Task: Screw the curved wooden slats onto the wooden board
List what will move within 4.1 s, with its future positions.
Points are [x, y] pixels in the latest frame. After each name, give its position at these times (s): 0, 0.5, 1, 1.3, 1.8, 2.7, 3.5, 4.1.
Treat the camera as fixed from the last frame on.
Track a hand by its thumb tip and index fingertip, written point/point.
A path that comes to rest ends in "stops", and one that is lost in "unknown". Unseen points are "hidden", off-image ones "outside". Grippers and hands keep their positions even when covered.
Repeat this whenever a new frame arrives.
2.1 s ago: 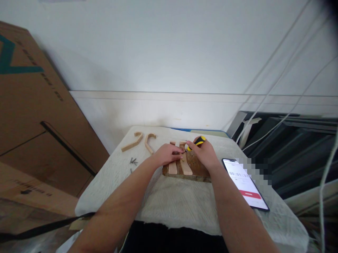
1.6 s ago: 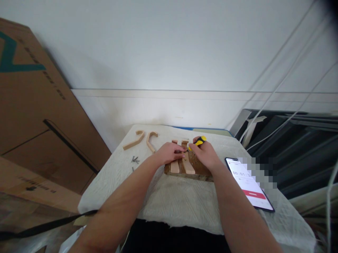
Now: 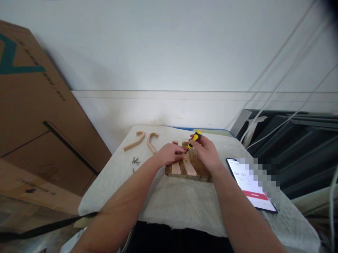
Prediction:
yellow and black screwdriver: [193, 141] [191, 139] [194, 142] [199, 139] [200, 122] [141, 145] [134, 145] [157, 129]
small dark metal screw: hidden hidden hidden hidden hidden hidden [134, 158] [139, 141]
left hand: [186, 157]/[187, 155] [186, 157]/[186, 157] [186, 157]/[187, 155] [186, 157]/[187, 154] [164, 134]/[164, 138] [135, 162]/[139, 161] [133, 161]/[135, 156] [141, 144]/[143, 143]
right hand: [190, 139]/[190, 138] [188, 141]/[189, 141] [187, 140]/[193, 142] [195, 134]/[197, 138] [197, 117]/[197, 120] [140, 139]/[143, 142] [132, 139]/[135, 142] [158, 122]/[159, 125]

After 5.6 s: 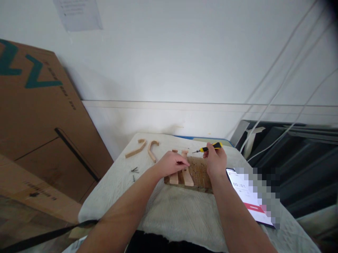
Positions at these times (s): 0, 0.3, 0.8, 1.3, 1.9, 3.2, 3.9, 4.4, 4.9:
yellow and black screwdriver: [209, 148] [208, 148] [205, 146] [199, 150] [194, 152] [193, 153] [191, 151] stops
right hand: [208, 142]/[207, 148] [208, 142]/[207, 148] [204, 142]/[204, 143] [194, 149]/[192, 149] [188, 152]/[189, 155] [187, 151]/[188, 153] [185, 155]/[188, 155] stops

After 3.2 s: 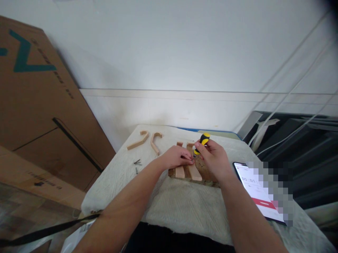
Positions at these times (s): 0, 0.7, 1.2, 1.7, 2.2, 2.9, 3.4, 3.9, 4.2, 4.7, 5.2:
left hand: [192, 164]/[191, 164] [193, 164]/[191, 164] [193, 164]/[192, 164] [193, 164]/[191, 165] [193, 164]/[192, 164] [188, 162]/[191, 163] stops

